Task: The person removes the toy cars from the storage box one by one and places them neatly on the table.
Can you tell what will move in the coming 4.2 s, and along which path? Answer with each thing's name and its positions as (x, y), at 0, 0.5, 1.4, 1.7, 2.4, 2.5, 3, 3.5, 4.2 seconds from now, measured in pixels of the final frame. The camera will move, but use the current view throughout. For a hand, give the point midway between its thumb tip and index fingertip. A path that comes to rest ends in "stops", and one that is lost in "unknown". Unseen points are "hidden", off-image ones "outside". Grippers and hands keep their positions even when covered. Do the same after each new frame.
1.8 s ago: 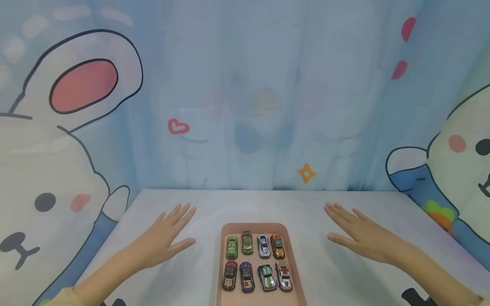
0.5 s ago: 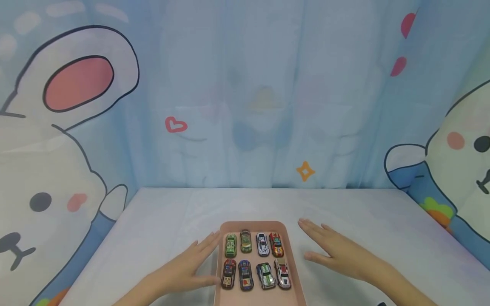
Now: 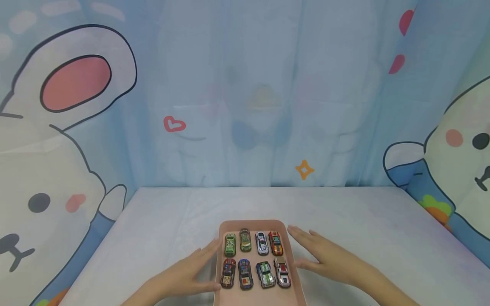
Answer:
white and red toy car: (282, 272) (282, 272) (282, 272) (282, 273) (282, 273) (282, 273) (285, 280) (286, 283) (291, 265)
right hand: (302, 241) (295, 252) (291, 267) (291, 267) (290, 268) (290, 267) (294, 274) (293, 278) (298, 256)

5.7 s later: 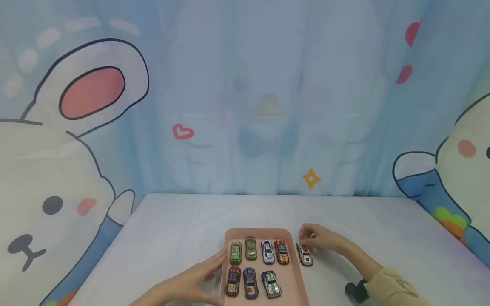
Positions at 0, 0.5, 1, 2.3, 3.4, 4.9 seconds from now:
silver and green striped toy car: (271, 284) (271, 284) (271, 284) (271, 285) (272, 287) (311, 246)
right hand: (311, 238) (312, 233) (284, 264) (280, 279) (282, 282) (319, 236)

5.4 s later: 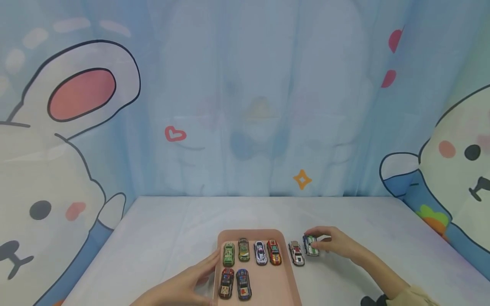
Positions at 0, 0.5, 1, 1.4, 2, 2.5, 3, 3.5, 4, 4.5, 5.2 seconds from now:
red and orange toy car: (274, 252) (274, 252) (274, 252) (274, 252) (274, 252) (274, 252) (274, 252) (274, 252) (275, 252) (276, 253) (293, 237)
right hand: (318, 236) (317, 242) (317, 244) (318, 245) (318, 233) (284, 244) (282, 248) (280, 246) (282, 246) (283, 246) (302, 228)

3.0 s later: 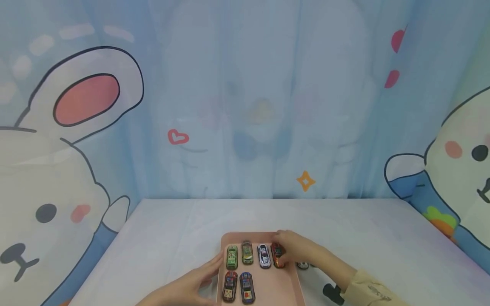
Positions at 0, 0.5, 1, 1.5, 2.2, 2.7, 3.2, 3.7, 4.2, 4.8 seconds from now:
red and orange toy car: (277, 255) (278, 254) (278, 255) (280, 256) (296, 239) (320, 261) (312, 284) stops
right hand: (286, 250) (283, 249) (286, 249) (287, 249) (306, 230) (326, 249) (318, 271) (318, 274) (318, 273) (282, 236)

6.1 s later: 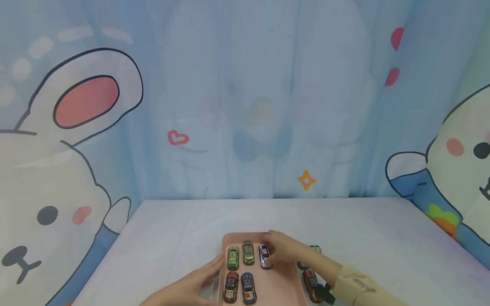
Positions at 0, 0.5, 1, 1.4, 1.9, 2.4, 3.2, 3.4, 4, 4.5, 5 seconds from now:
white and blue toy car: (265, 256) (266, 257) (265, 261) (265, 261) (273, 259) (292, 252) (327, 273) (326, 280) (326, 281) (326, 283) (325, 274)
right hand: (275, 250) (275, 249) (274, 253) (276, 252) (283, 249) (302, 243) (335, 262) (334, 268) (335, 271) (335, 270) (316, 274)

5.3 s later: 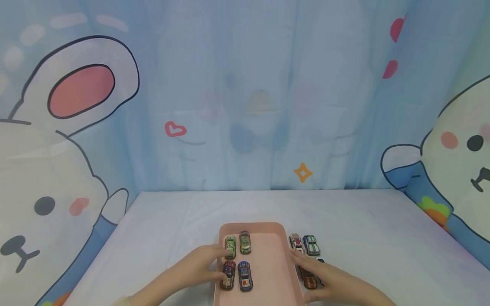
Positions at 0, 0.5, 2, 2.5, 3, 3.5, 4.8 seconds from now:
black and red toy car: (228, 275) (228, 275) (200, 267) (204, 275) (204, 276) (203, 271) (203, 271)
left hand: (244, 262) (245, 271) (220, 256) (223, 265) (221, 266) (229, 249) (263, 268)

